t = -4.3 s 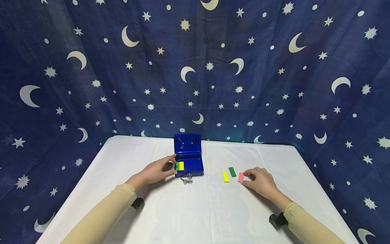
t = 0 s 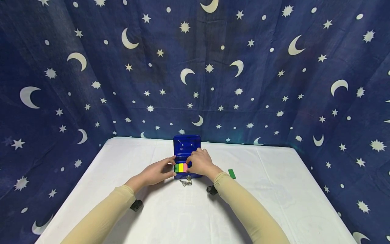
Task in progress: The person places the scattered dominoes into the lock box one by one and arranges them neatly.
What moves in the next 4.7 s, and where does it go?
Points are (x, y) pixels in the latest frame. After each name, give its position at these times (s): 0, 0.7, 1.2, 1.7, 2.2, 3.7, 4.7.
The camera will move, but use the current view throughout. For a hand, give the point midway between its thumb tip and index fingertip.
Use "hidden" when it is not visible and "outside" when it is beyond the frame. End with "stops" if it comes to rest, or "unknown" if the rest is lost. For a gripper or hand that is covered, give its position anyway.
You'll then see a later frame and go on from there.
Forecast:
right hand: (187, 169) (187, 169) (187, 169) (187, 165) (197, 160) (229, 168) (235, 174)

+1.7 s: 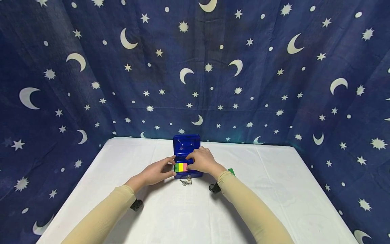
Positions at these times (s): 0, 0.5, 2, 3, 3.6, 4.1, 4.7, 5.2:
right hand: (187, 165) (197, 160) (229, 167) (235, 174) stops

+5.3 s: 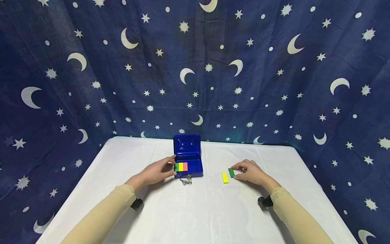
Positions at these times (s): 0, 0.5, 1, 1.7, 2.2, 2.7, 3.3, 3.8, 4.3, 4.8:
green domino: (232, 173) (231, 173) (229, 168) (218, 160) (209, 160) (202, 161) (195, 163) (191, 165) stops
right hand: (234, 174) (234, 174) (232, 170) (220, 162) (212, 161) (204, 163) (197, 165) (193, 166) stops

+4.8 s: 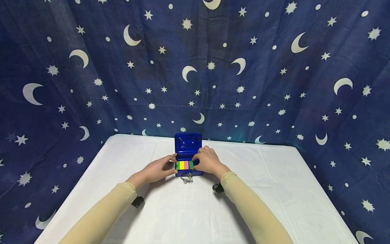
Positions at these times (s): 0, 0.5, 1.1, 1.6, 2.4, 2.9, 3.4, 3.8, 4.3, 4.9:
right hand: (194, 166) (193, 166) (193, 167) (193, 166) (195, 161) (201, 161) (212, 163) (219, 166) (225, 171) (228, 175)

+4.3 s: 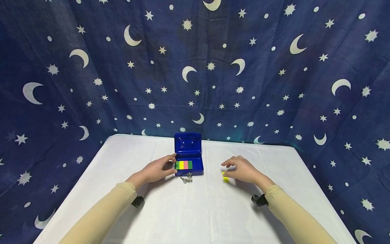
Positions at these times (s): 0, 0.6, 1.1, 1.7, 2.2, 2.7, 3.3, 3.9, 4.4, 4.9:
right hand: (224, 171) (227, 175) (228, 177) stops

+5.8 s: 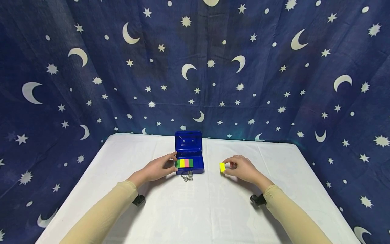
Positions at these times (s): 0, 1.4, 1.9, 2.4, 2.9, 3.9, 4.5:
yellow domino: (222, 167) (210, 161) (205, 161) (201, 160) (197, 159) stops
right hand: (225, 169) (212, 162) (208, 162) (203, 161) (199, 161) stops

